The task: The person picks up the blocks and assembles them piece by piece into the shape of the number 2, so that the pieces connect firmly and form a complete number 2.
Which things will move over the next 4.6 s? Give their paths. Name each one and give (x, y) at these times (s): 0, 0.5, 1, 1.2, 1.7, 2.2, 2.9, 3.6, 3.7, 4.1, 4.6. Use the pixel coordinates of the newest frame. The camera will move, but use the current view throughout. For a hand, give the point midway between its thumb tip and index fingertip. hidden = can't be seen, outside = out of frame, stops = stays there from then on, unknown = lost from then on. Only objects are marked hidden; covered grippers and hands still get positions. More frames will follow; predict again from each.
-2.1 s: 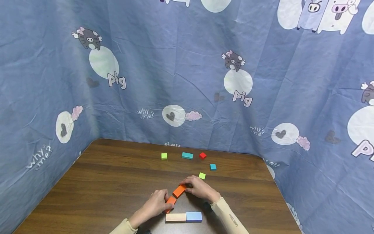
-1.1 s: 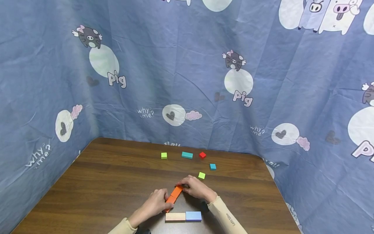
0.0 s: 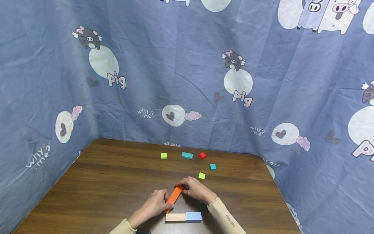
right hand: (174, 188) (173, 188) (173, 188) (173, 188) (174, 185) (185, 175) (198, 170) (199, 172) stops

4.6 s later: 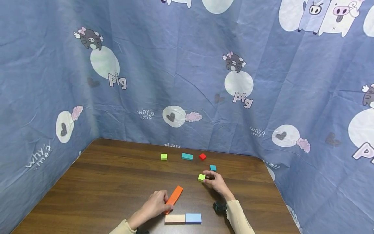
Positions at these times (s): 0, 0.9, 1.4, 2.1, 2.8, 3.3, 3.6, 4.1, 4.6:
lime green square block: (202, 177) (200, 178) (199, 178) (194, 179) (188, 180) (185, 181) (184, 182) stops
right hand: (198, 176) (195, 177) (194, 178) (189, 179) (184, 180) (181, 181) (180, 181) stops

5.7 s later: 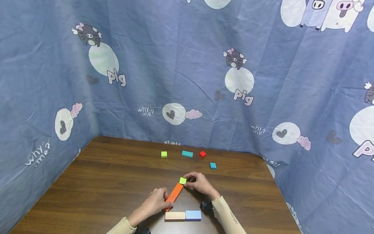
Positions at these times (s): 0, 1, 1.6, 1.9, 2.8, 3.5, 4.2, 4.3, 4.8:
right hand: (179, 181) (181, 180) (189, 174) (196, 169) (206, 163) (209, 163) stops

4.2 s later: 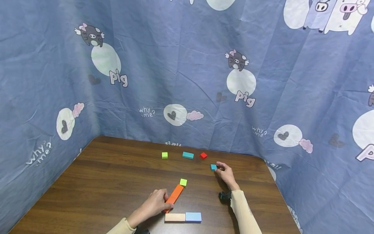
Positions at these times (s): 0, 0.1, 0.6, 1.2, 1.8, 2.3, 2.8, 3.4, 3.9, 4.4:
teal square block: (213, 167) (213, 167) (213, 168) (212, 168) (211, 169) (209, 170) (206, 171) (202, 171) (198, 172) (195, 172)
right hand: (210, 165) (210, 166) (209, 167) (208, 168) (206, 168) (205, 169) (202, 170) (198, 171) (194, 171) (191, 171)

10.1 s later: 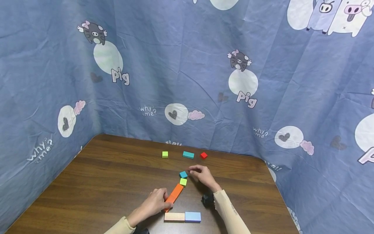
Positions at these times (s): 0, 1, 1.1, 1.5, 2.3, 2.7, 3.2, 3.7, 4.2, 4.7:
red square block: (204, 155) (204, 155) (204, 155) (204, 155) (203, 155) (204, 155) (203, 157) (201, 161) (198, 163) (194, 164)
right hand: (185, 170) (198, 163) (199, 162) (200, 158) (200, 154) (200, 155) (199, 157) (198, 160) (195, 162) (191, 163)

